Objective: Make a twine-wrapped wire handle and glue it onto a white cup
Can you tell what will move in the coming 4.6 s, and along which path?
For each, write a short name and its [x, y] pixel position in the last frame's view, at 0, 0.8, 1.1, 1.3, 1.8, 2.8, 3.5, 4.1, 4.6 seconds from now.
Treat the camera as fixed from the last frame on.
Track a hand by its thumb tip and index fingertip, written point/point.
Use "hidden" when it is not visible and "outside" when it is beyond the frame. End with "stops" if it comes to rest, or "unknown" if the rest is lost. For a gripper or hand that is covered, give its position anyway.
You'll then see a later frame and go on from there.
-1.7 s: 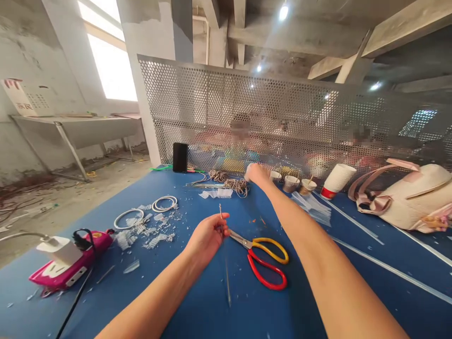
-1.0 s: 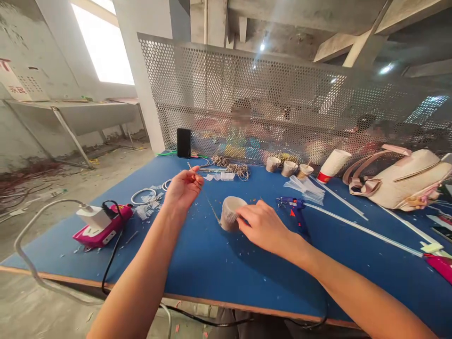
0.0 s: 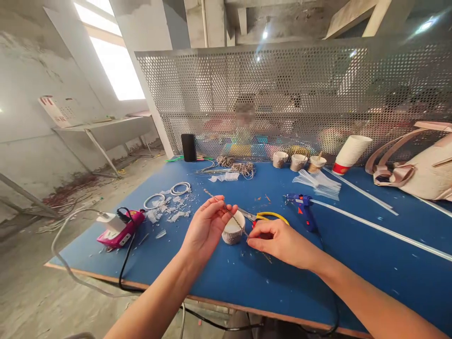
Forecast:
twine-wrapped wire handle: [237, 221] [235, 205] [229, 188] [229, 183] [230, 189] [234, 201] [234, 199] [237, 193] [237, 189]
left hand: [223, 202]/[221, 197] [213, 211]/[220, 209] [212, 194]/[214, 197] [218, 196]/[216, 198] [221, 197]/[220, 205] [233, 205]/[227, 217] [232, 202]/[226, 215] [234, 198]/[229, 212] [232, 198]/[229, 212]
right hand: [247, 241]/[251, 248] [255, 214]/[252, 223] [246, 199]/[246, 205] [242, 197]/[243, 202] [239, 203]/[239, 206] [240, 200]/[237, 206] [241, 200]/[237, 207] [244, 193]/[241, 202] [243, 193]/[242, 200]

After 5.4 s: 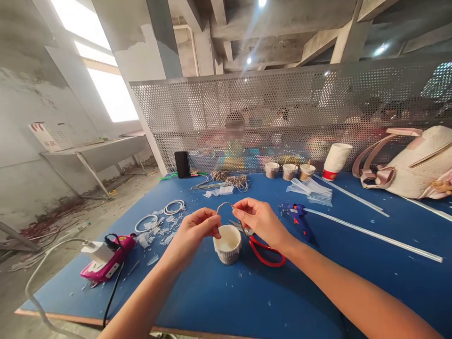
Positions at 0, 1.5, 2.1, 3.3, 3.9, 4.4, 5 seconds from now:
twine-wrapped wire handle: [225, 202] [225, 205] [226, 209] [229, 216] [232, 216] [226, 227] [226, 231]
left hand: [221, 215]/[220, 223] [221, 220]/[220, 226] [220, 214]/[222, 218] [222, 226]/[228, 223] [225, 233]/[227, 235] [219, 243]/[225, 246] [212, 239]/[218, 232]
right hand: [232, 212]/[233, 214] [234, 213]/[235, 220] [234, 215]/[231, 222] [236, 223]/[234, 226] [240, 223]/[237, 226] [237, 229]/[231, 230] [238, 229]/[230, 228]

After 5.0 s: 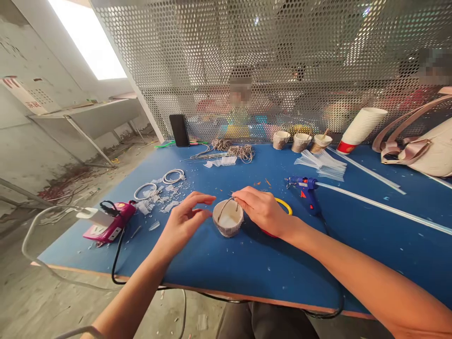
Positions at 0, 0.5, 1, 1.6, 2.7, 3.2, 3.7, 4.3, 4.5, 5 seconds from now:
twine-wrapped wire handle: [227, 202] [230, 198] [233, 188] [242, 199] [218, 220] [240, 212] [245, 203] [243, 210] [244, 211] [243, 206]
small white wrapped cup: [228, 218] [228, 218] [228, 218] [228, 218] [235, 215] [243, 230] stops
left hand: [211, 210]/[218, 203] [236, 205]/[235, 204] [234, 195]/[232, 198] [237, 203]/[243, 206] [226, 202]/[231, 200] [234, 210]/[237, 214] [234, 214]/[237, 217] [230, 215]/[237, 214] [228, 215]/[238, 215] [233, 211]/[234, 221]
right hand: [239, 201]/[231, 199] [237, 197]/[231, 198] [244, 187]/[239, 185] [250, 201]/[244, 197] [272, 216]/[267, 220] [252, 227]/[250, 227] [257, 214]/[257, 222] [257, 221]/[257, 231] [257, 221]/[257, 230] [256, 218]/[257, 227]

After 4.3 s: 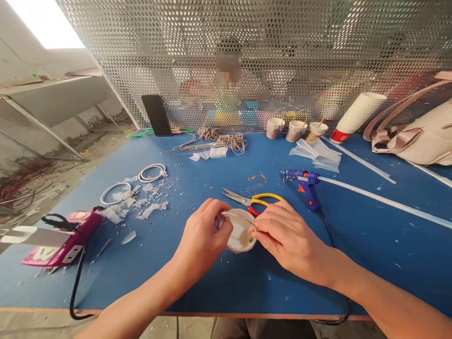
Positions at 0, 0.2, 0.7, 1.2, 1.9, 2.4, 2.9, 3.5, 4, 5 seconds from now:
twine-wrapped wire handle: [238, 216] [239, 216] [238, 211] [238, 208] [241, 210] [241, 216] [231, 222] [234, 205] [235, 211] [233, 229]
left hand: [222, 221]/[231, 219] [221, 222]/[232, 220] [227, 218]/[228, 229] [225, 221]/[230, 231] [226, 233]/[231, 243] [226, 234]/[229, 247] [230, 241]/[228, 255] [224, 231]/[232, 243] [229, 233]/[237, 234] [242, 224]/[232, 239]
right hand: [256, 231]/[256, 241] [256, 230]/[257, 240] [255, 226]/[256, 236] [253, 224]/[252, 230] [255, 219]/[247, 216] [250, 222]/[242, 213] [244, 224]/[237, 223] [244, 214]/[243, 211] [254, 211]/[245, 213] [248, 218]/[247, 228]

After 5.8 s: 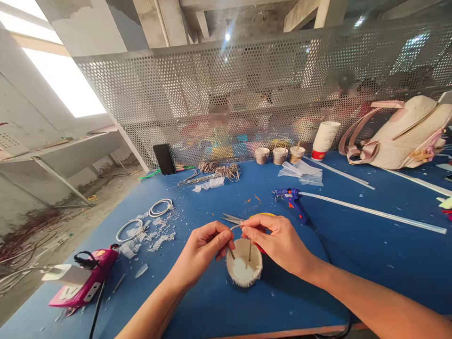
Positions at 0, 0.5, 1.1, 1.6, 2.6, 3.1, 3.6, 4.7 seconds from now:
twine-wrapped wire handle: [237, 226] [238, 225] [242, 231] [243, 236] [255, 238] [254, 242] [255, 242] [245, 221]
small white wrapped cup: [244, 264] [244, 264] [244, 264] [245, 261] [250, 258] [240, 250] stops
left hand: [232, 232]/[231, 246] [233, 234]/[235, 235] [235, 235]/[235, 246] [235, 287]/[240, 235] [259, 291]/[248, 238] [241, 246]/[251, 236] [244, 247]/[251, 252] [236, 231]/[236, 239]
right hand: [244, 229]/[240, 234] [245, 232]/[238, 231] [252, 238]/[245, 239] [255, 239]/[250, 240] [263, 231]/[255, 230] [260, 236]/[250, 237] [260, 235]/[248, 238] [261, 230]/[253, 231]

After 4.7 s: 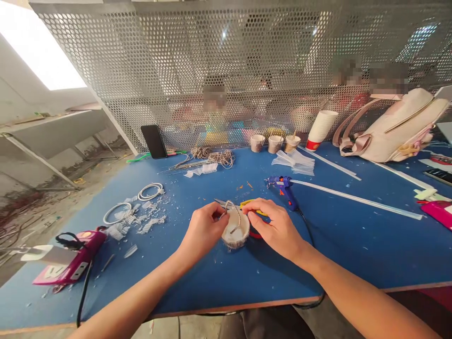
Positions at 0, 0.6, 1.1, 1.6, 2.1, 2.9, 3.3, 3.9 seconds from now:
twine-wrapped wire handle: [234, 206] [233, 209] [234, 214] [230, 209] [226, 212] [225, 214] [226, 216] [211, 218]
left hand: [226, 216]/[225, 223] [224, 218]/[224, 225] [219, 223]/[224, 228] [214, 223]/[216, 227] [216, 222]/[215, 228] [218, 223]/[221, 222] [216, 221]/[223, 223] [217, 219]/[215, 226]
right hand: [250, 215]/[242, 216] [242, 225]/[241, 232] [247, 237]/[242, 243] [242, 237]/[237, 236] [239, 219]/[229, 222] [219, 211]/[219, 217] [221, 213]/[220, 219] [220, 214]/[218, 210]

